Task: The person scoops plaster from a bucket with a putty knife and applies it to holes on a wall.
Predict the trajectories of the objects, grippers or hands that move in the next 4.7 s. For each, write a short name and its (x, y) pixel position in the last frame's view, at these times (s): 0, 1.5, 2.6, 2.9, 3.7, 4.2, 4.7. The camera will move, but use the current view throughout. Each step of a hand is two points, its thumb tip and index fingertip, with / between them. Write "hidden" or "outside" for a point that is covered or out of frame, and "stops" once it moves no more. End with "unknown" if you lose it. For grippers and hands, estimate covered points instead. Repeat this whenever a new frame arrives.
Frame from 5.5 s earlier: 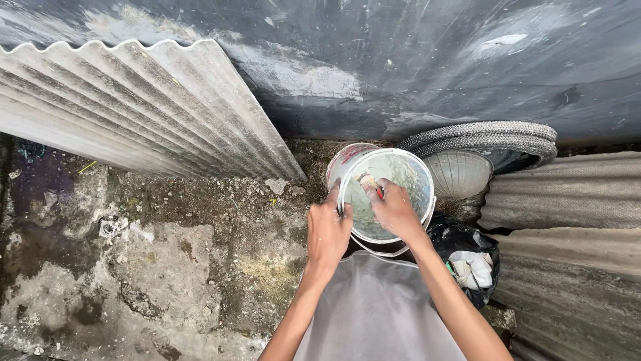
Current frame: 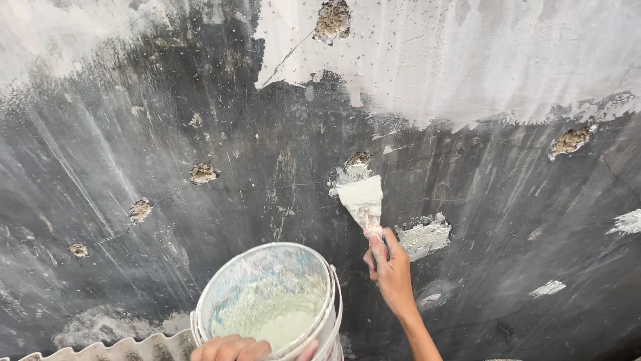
white plaster bucket: (268, 306) (301, 328) (290, 325) (287, 321) (290, 320) (312, 356) outside
red-handled putty knife: (368, 214) (375, 217) (377, 170) (364, 169) (373, 210) (383, 288) outside
left hand: (302, 353)/(266, 339) (339, 346)/(300, 347) outside/(289, 355) (326, 360)/(284, 355) outside/(283, 358) outside outside
right hand: (372, 238)/(365, 243) (382, 237)/(373, 246) (375, 198)/(370, 199) (363, 193)/(358, 196) (368, 231)/(366, 245) (391, 319)/(382, 322) outside

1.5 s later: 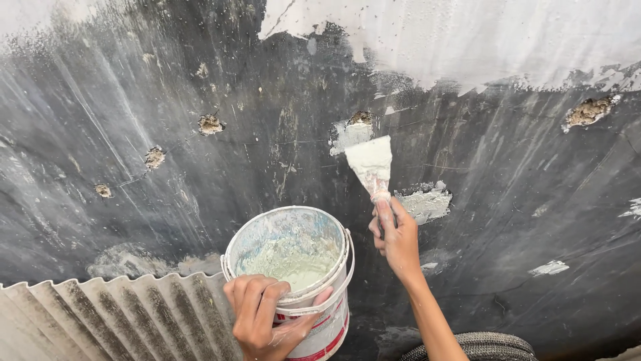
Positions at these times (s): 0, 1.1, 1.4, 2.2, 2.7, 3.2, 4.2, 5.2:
white plaster bucket: (290, 276) (282, 273) (280, 270) (283, 269) (305, 308) outside outside outside
red-handled putty knife: (376, 180) (381, 132) (369, 130) (375, 175) (378, 251) (389, 340) (396, 360) outside
left hand: (326, 296)/(288, 291) (316, 312)/(278, 298) (313, 309)/(274, 299) (313, 312)/(274, 302) (300, 360)/outside outside outside outside
right hand: (380, 200)/(371, 209) (376, 161)/(371, 161) (365, 155)/(360, 158) (368, 196)/(365, 210) (382, 280)/(373, 282) outside outside outside

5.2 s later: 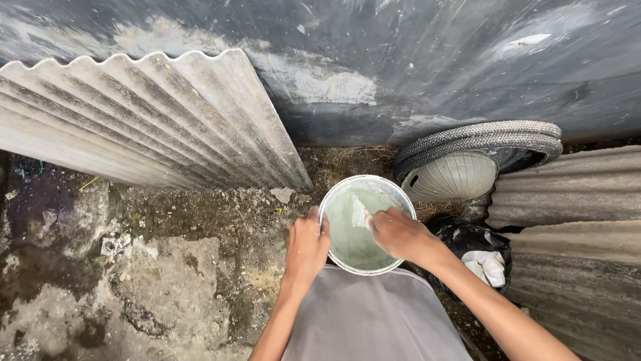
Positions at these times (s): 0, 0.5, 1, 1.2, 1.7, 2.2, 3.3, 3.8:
white plaster bucket: (366, 225) (369, 217) (371, 220) (365, 217) (360, 207) (353, 205) (328, 203) (319, 220)
red-handled putty knife: (364, 216) (353, 210) (356, 212) (351, 211) (347, 206) (346, 200) (323, 208) (389, 193)
left hand: (321, 220)/(323, 218) (326, 220)/(324, 216) (326, 224)/(328, 222) (323, 224)/(325, 223) (318, 213)/(319, 206) (314, 215)/(313, 209) (288, 211)/(287, 198) (270, 219)/(268, 199)
right hand: (370, 219)/(380, 227) (350, 207)/(359, 219) (354, 211)/(364, 218) (348, 206)/(358, 223) (343, 206)/(345, 213) (342, 205)/(351, 214) (326, 218)/(327, 217) (356, 233)/(378, 215)

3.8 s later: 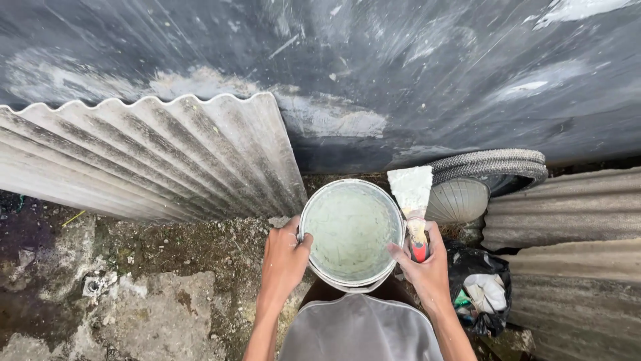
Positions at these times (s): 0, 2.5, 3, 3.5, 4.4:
white plaster bucket: (352, 235) hidden hidden (310, 135) (446, 230)
red-handled putty knife: (414, 209) outside outside outside outside
right hand: (386, 246)/(404, 229) outside outside outside outside

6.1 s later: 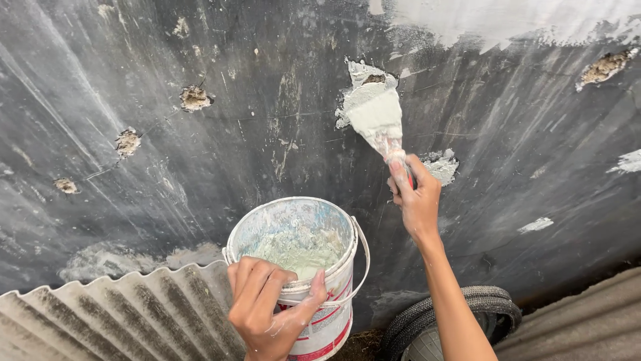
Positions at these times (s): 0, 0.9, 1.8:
white plaster bucket: (294, 269) (308, 264) (314, 263)
red-handled putty knife: (386, 136) (376, 150) (376, 133)
left hand: (321, 277)/(297, 279) (329, 275)/(309, 277) (335, 277)/(315, 279)
right hand: (392, 162)/(387, 168) (392, 172)/(389, 182) (384, 157)/(380, 164)

